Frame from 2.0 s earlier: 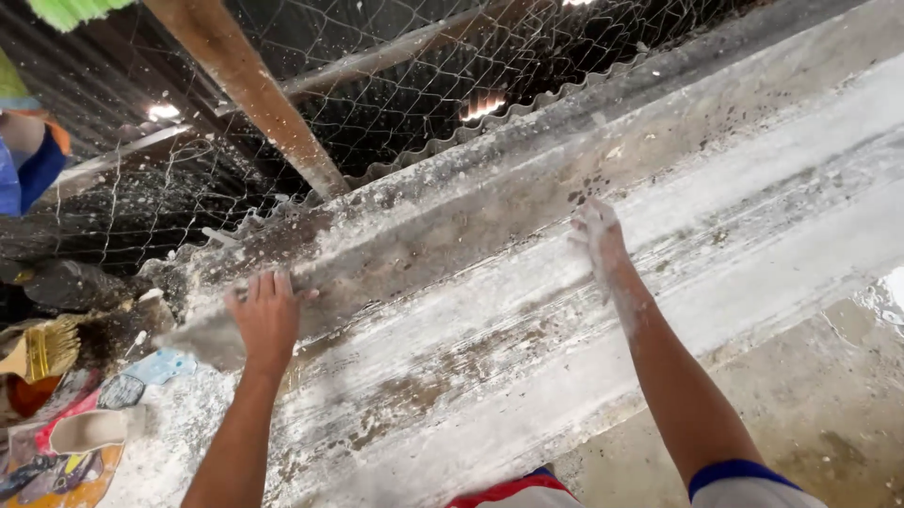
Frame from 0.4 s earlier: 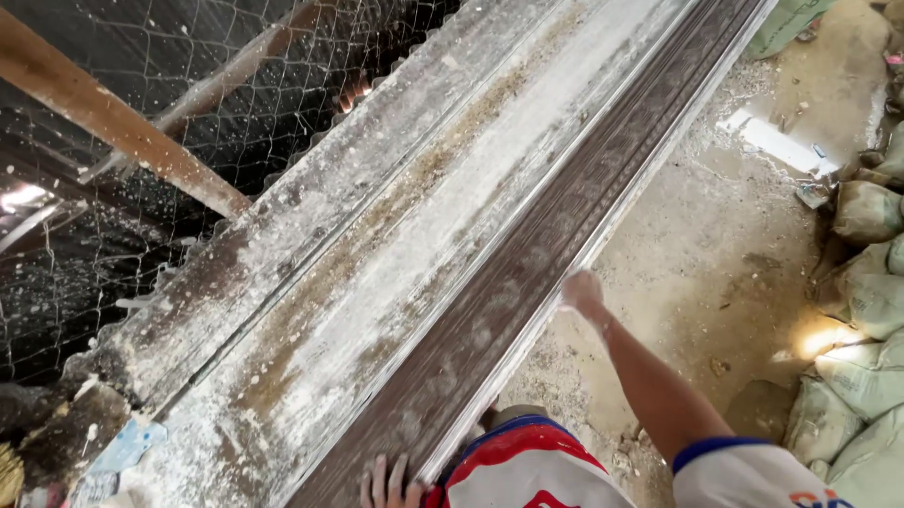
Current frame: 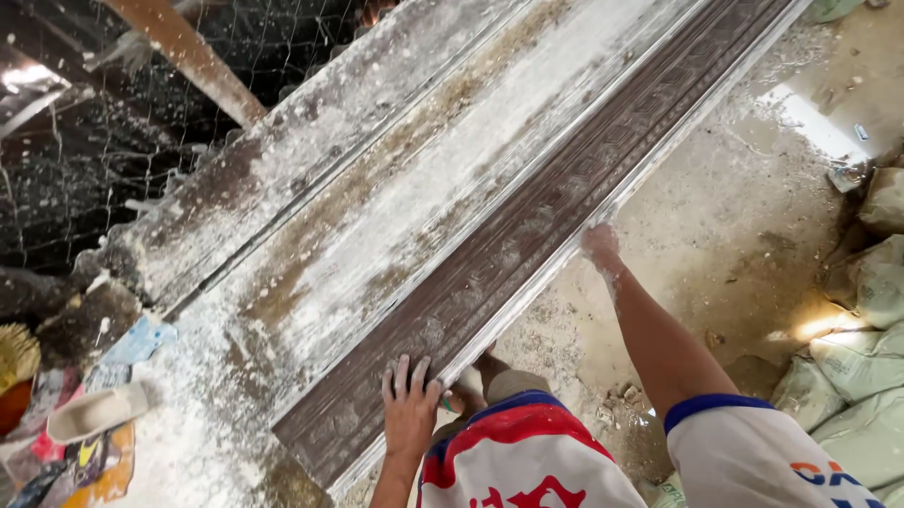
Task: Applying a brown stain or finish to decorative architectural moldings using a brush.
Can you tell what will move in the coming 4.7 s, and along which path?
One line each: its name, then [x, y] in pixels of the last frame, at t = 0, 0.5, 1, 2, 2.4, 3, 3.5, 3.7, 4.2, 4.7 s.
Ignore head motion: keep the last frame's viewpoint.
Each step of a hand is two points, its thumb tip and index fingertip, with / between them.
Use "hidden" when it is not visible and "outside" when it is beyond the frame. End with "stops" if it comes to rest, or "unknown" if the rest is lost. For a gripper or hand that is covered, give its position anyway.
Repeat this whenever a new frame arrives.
long brown decorative molding: [544, 226] [558, 207] [521, 231] [512, 240] [513, 236] [494, 283] stops
wooden-handled yellow paintbrush: [14, 360] [14, 360] [14, 360] [14, 360] [14, 360] [14, 360] [56, 328] [51, 334] outside outside
left hand: [444, 391]/[433, 386] [433, 394]/[447, 370] [432, 385]/[453, 357] [422, 385]/[408, 355] [317, 430]/[303, 440] [162, 436]/[120, 444] [24, 332]/[31, 353] [7, 337]/[24, 350] outside outside
right hand: [585, 224]/[600, 226] [571, 226]/[581, 205] [491, 351]/[454, 303] [488, 332]/[453, 296] [491, 328]/[454, 295] [380, 330]/[364, 296] [263, 365]/[249, 337] [262, 364]/[250, 335] [262, 370]/[247, 340] [270, 367]/[255, 337]

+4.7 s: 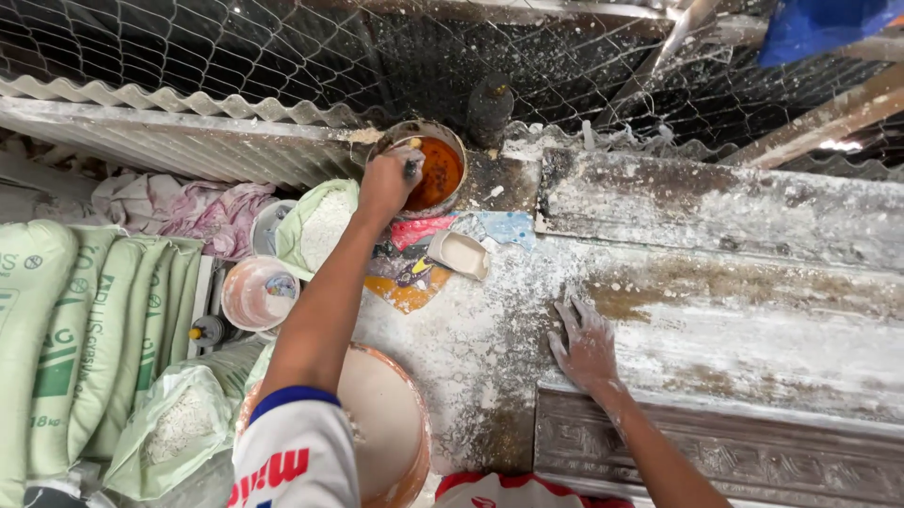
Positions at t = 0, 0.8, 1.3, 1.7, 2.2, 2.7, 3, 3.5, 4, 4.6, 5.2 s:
wooden-handled yellow paintbrush: [412, 159] [414, 154] [431, 155] [691, 394] outside outside outside outside outside outside outside
left hand: [420, 170]/[412, 162] [416, 174]/[419, 154] [412, 165]/[415, 147] [631, 398]/[632, 365] outside outside outside outside outside outside outside
right hand: [550, 334]/[562, 302] [573, 335]/[572, 316] [672, 403]/[671, 389] [744, 499]/[742, 485] outside outside outside outside outside outside outside

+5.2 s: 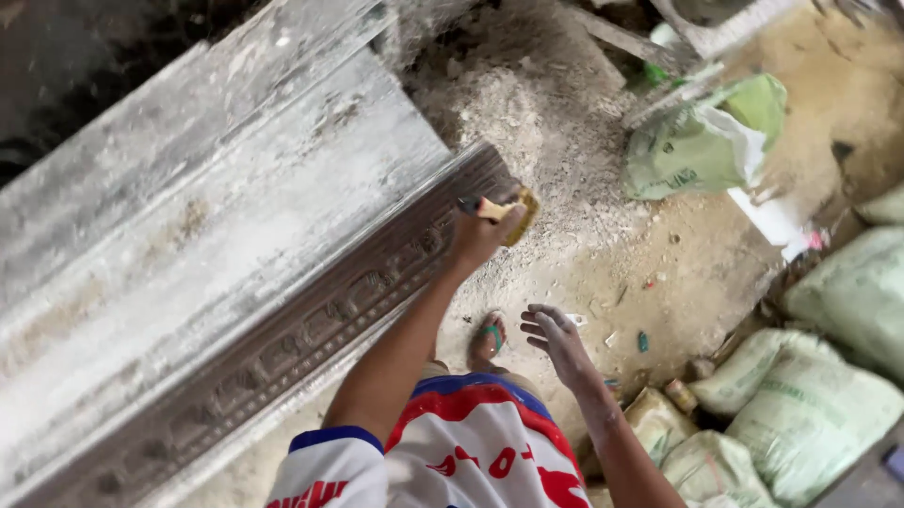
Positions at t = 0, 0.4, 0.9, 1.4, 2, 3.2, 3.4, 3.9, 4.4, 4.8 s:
wooden-handled yellow paintbrush: [506, 213] [374, 298] outside outside outside outside outside outside [168, 379] [283, 292]
left hand: [519, 212]/[513, 210] [366, 293]/[360, 274] outside outside outside outside outside outside [174, 395]/[174, 390] [290, 300]/[284, 298]
right hand: [541, 316]/[529, 309] [480, 300]/[472, 299] [258, 424]/[261, 419] outside outside outside outside outside [259, 452]/[264, 435] [380, 382]/[385, 369]

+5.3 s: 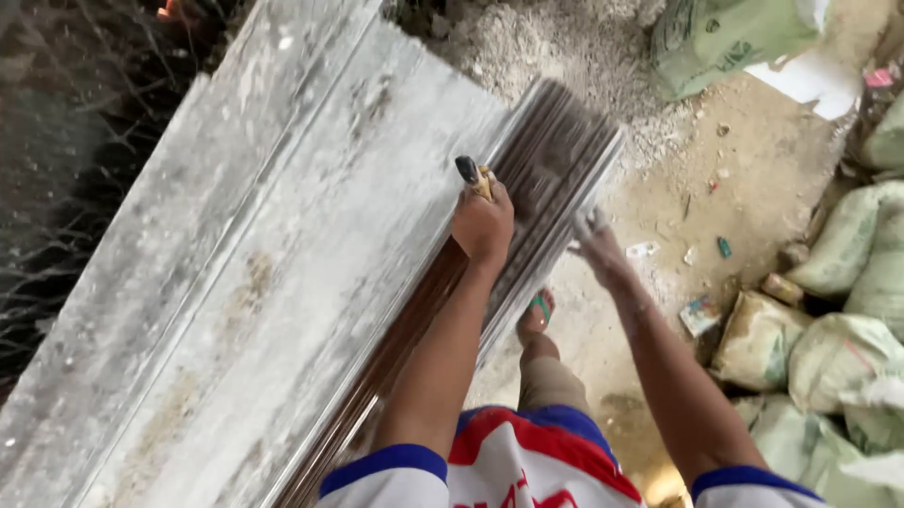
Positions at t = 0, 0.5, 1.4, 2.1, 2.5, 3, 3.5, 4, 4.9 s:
wooden-handled yellow paintbrush: [477, 179] [569, 48] [528, 271] [645, 101] [513, 292] [384, 507] outside outside outside
left hand: [495, 183]/[483, 193] [589, 55]/[582, 72] [533, 283]/[551, 265] [648, 108]/[682, 81] [525, 315]/[533, 296] outside/[394, 495] outside outside outside
right hand: [577, 219]/[588, 205] [567, 235]/[592, 214] [590, 247]/[587, 239] [572, 297]/[562, 283] [532, 328]/[525, 314] [428, 465]/[438, 437] outside outside outside

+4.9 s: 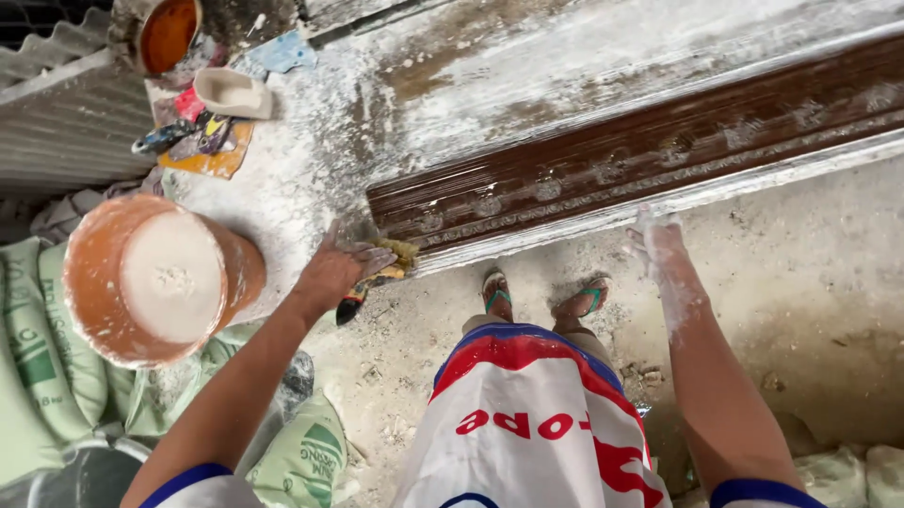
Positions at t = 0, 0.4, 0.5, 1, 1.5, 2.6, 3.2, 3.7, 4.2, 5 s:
wooden-handled yellow paintbrush: [376, 271] [330, 254] [382, 248] [368, 250] [604, 200] outside outside outside outside outside
left hand: [355, 260]/[395, 255] [356, 249]/[354, 226] [391, 237]/[388, 217] [383, 234]/[381, 221] [623, 197]/[614, 180] outside outside outside outside outside
right hand: [643, 204]/[663, 213] [647, 207]/[666, 212] [648, 206]/[665, 213] [648, 210]/[644, 215] [677, 227]/[667, 229] outside outside outside outside outside

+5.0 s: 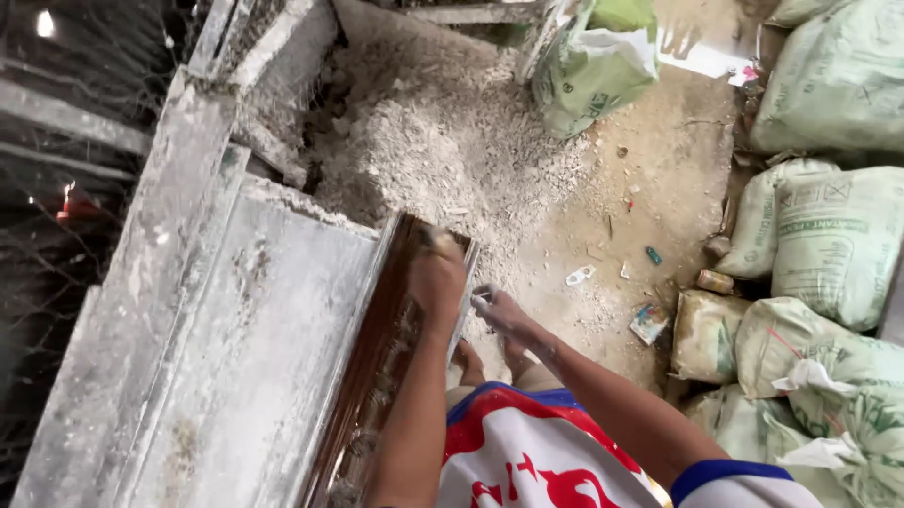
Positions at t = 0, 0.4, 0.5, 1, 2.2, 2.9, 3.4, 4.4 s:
wooden-handled yellow paintbrush: [436, 243] [428, 270] [382, 251] [433, 289] [374, 310] [381, 309] [406, 348] [380, 373]
left hand: [441, 235]/[438, 245] [427, 257]/[406, 247] [403, 248]/[392, 251] [438, 280]/[412, 270] [390, 305]/[369, 302] [398, 318]/[367, 310] [409, 339]/[382, 335] [378, 367]/[367, 371]
right hand: [471, 298]/[474, 293] [467, 293]/[477, 272] [466, 291]/[475, 269] [468, 284]/[475, 265] [479, 281]/[481, 256] stops

